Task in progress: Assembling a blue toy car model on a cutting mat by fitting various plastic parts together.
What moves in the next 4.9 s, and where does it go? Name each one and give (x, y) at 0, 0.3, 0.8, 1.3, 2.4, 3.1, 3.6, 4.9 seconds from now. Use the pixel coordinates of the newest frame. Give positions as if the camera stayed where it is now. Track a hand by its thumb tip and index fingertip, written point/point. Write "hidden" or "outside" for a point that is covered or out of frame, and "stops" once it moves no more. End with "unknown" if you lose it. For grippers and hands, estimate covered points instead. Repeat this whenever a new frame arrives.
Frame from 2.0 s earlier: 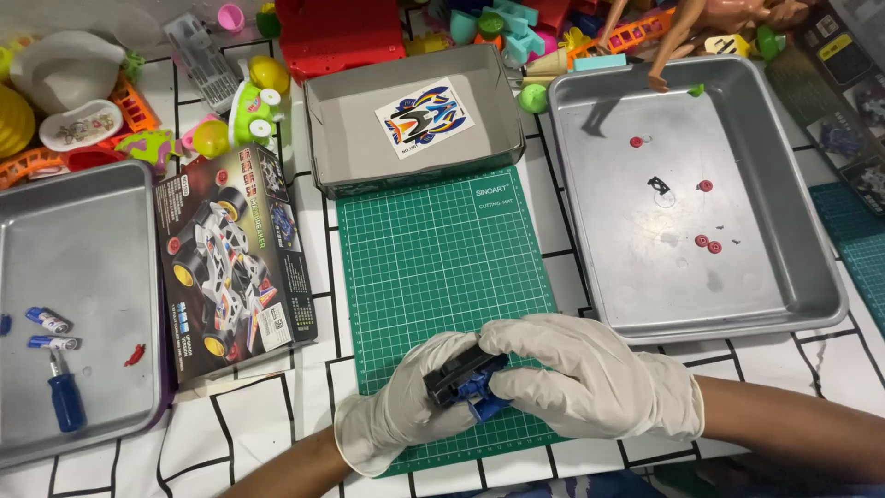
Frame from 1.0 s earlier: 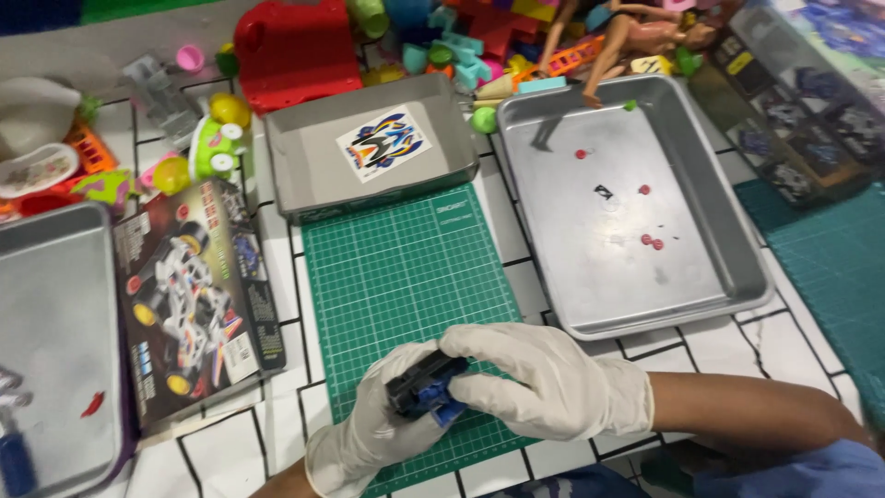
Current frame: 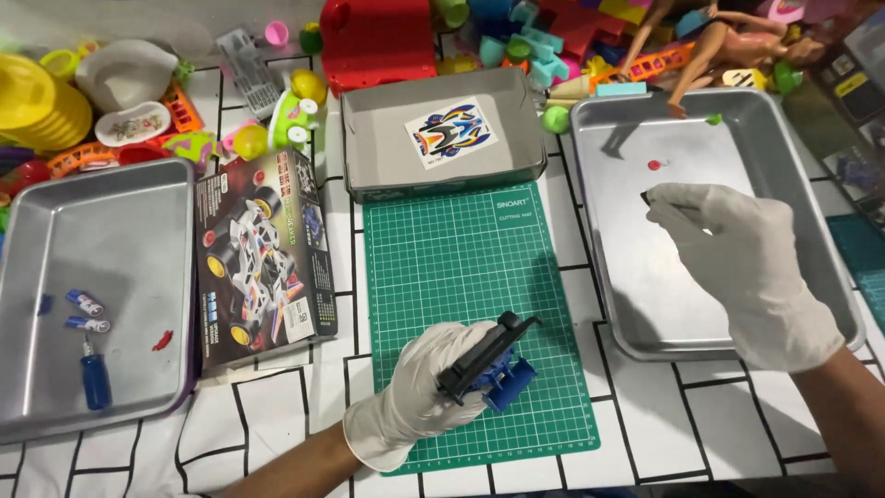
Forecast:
blue toy car with black chassis: (489, 364) (481, 363) (487, 366) (496, 370) (500, 396) (498, 399) (492, 378) (415, 287)
left hand: (495, 384)/(492, 324) (493, 363)/(488, 373) (498, 352)/(510, 350) (511, 374)/(507, 373) (500, 411)/(517, 359) (512, 399)/(522, 360) (496, 391)/(472, 339) (418, 290)/(414, 264)
right hand: (655, 211)/(657, 191) (556, 365)/(546, 353) (522, 373)/(513, 365) (532, 384)/(507, 366) (542, 407)/(500, 385) (542, 408)/(507, 392) (552, 382)/(534, 324) (723, 246)/(711, 251)

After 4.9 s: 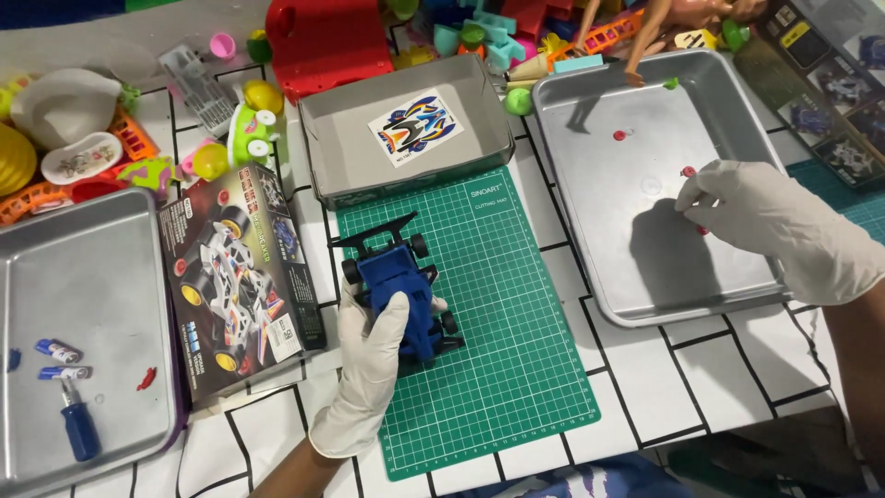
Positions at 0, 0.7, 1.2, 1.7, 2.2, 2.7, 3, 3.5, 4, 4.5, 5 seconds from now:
blue toy car with black chassis: (397, 290) (431, 311) (433, 312) (433, 304) (433, 304) (433, 307) (435, 306) (435, 306) (432, 309) (439, 312) (429, 316)
small red roller: hidden hidden hidden (528, 294) (503, 318) (502, 318) (503, 315) (502, 314) (504, 333) stops
left hand: (400, 294)/(393, 268) (445, 305)/(424, 277) (466, 345)/(400, 257) (438, 345)/(425, 261) (447, 360)/(424, 263) (448, 357)/(425, 266) (447, 356)/(427, 265) (448, 356)/(427, 263) (448, 358)/(413, 268) (444, 354)/(432, 280) (458, 372)/(422, 275)
right hand: (695, 209)/(684, 216) (692, 205)/(674, 207) (680, 188)/(689, 216) (537, 310)/(523, 293) (500, 322)/(493, 305) (497, 322)/(493, 308) (496, 321)/(496, 303) (504, 325)/(504, 304) (610, 278)/(606, 243) (709, 182)/(700, 170) (707, 174)/(700, 169)

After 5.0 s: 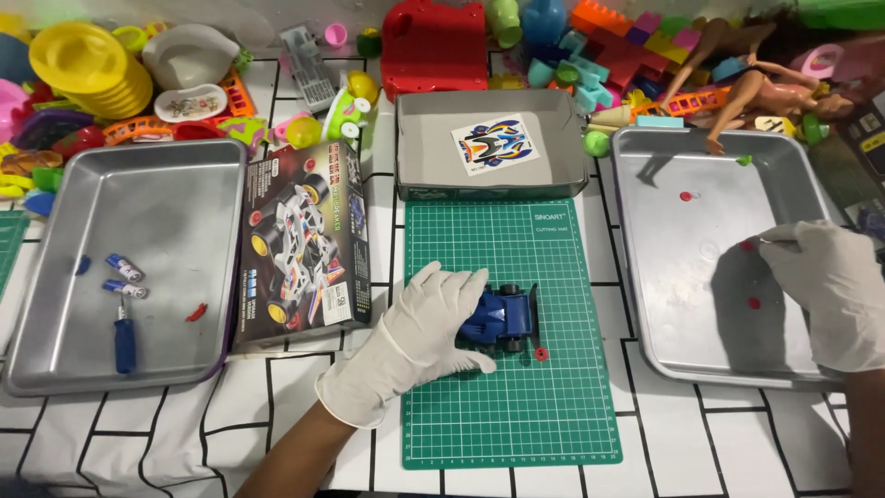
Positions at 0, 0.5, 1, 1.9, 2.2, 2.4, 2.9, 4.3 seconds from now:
blue toy car with black chassis: (478, 318) (489, 320) (488, 321) (491, 324) (489, 329) (483, 324) (478, 337) (480, 337)
small red roller: (541, 354) (541, 354) (541, 354) (540, 369) (534, 376) (525, 374) (515, 393) (516, 393)
small red roller: (747, 246) (747, 246) (749, 247) hidden hidden hidden (555, 318) (543, 321)
left hand: (493, 378)/(482, 277) (507, 376)/(498, 275) (503, 379)/(493, 278) (507, 386)/(497, 278) (502, 393)/(496, 281) (495, 383)/(488, 282) (490, 399)/(488, 300) (497, 362)/(496, 304)

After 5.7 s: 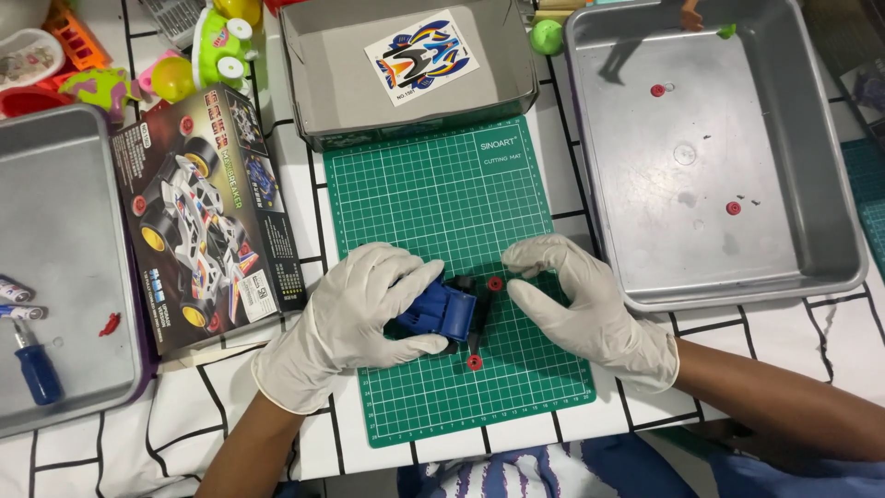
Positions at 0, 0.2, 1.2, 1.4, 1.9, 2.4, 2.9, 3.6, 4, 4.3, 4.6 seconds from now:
blue toy car with black chassis: (427, 308) (425, 313) (418, 318) (418, 318) (423, 315) (425, 337) (426, 343) (427, 345) (429, 345) (429, 348) (435, 351)
small red roller: (474, 362) (474, 362) (474, 362) (474, 362) (473, 361) (385, 405) (384, 421) stops
small red roller: (495, 284) (495, 284) (495, 284) (495, 284) (500, 304) (468, 410) (468, 423) stops
small red roller: (733, 208) (733, 208) hidden hidden hidden (490, 299) (470, 267) (466, 273) stops
left hand: (448, 341)/(442, 267) (448, 368)/(436, 267) outside/(399, 486) (377, 456)/(357, 407) (383, 328)/(344, 270) (397, 318)/(412, 246) (387, 312)/(419, 273) (431, 350)/(425, 275) (436, 350)/(422, 271) (437, 351)/(418, 266) (428, 346)/(388, 241)
right hand: (507, 284)/(512, 268) (517, 270)/(511, 248) (735, 231)/(715, 215) (749, 221)/(739, 212) (751, 222)/(744, 216) (493, 318)/(487, 287) (474, 283)/(464, 256) (475, 278)/(462, 258) (470, 280)/(463, 248) (483, 276)/(477, 243) (617, 204)/(613, 178)

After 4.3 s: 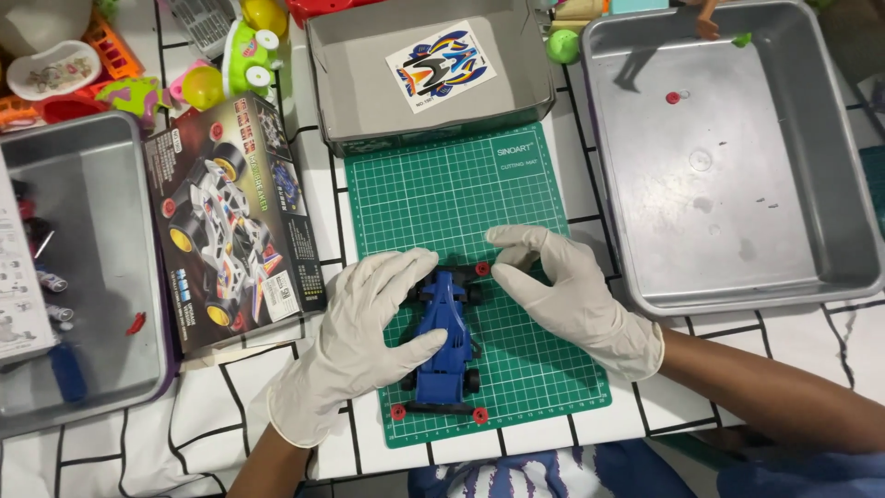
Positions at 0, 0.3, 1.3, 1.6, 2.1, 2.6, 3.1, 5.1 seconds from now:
blue toy car with black chassis: (442, 339) (447, 340) (447, 322) (457, 315) (430, 324) (428, 327) (433, 326) (427, 333)
small red roller: (483, 268) (483, 268) (481, 271) (505, 280) (508, 335) (504, 342) stops
small red roller: (672, 97) (672, 97) (650, 102) (641, 104) (513, 239) (475, 266) (479, 268) (482, 275)
left hand: (450, 342)/(432, 259) (441, 337)/(403, 235) (503, 371)/(406, 295) (474, 370)/(421, 285) (418, 383)/(415, 280) (412, 386)/(407, 280) (413, 389)/(406, 276) outside/(234, 414)
right hand: (495, 270)/(489, 238) (627, 196)/(623, 170) (688, 76)/(699, 100) (650, 113)/(638, 93) (519, 246)/(506, 239) (481, 270)/(466, 258) (482, 273)/(470, 266) unknown

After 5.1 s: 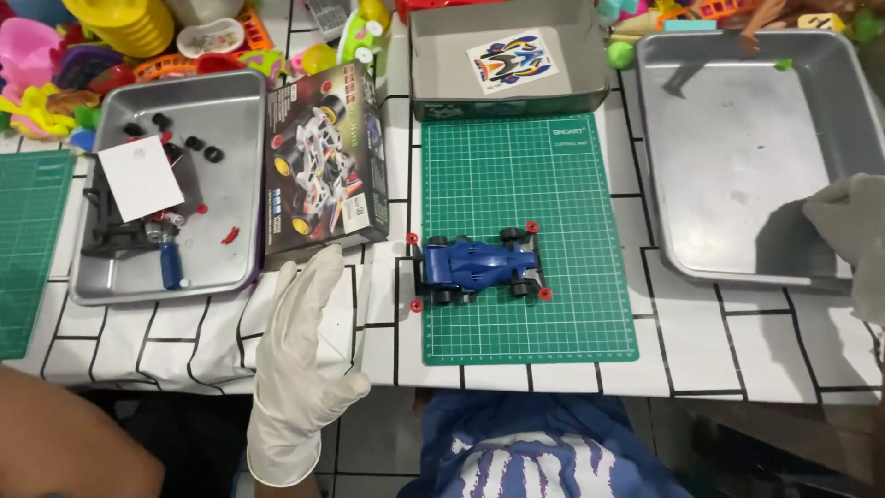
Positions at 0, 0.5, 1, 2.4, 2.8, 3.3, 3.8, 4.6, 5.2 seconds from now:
blue toy car with black chassis: (478, 267) (478, 267) (476, 266) (486, 284) stops
left hand: (371, 384)/(332, 262) (415, 324)/(375, 262) (493, 288)/(478, 211) (493, 297)/(495, 266) (491, 293)/(497, 265) (493, 292)/(496, 262) (493, 295)/(496, 263) (493, 294)/(495, 264) (491, 287)/(489, 259)

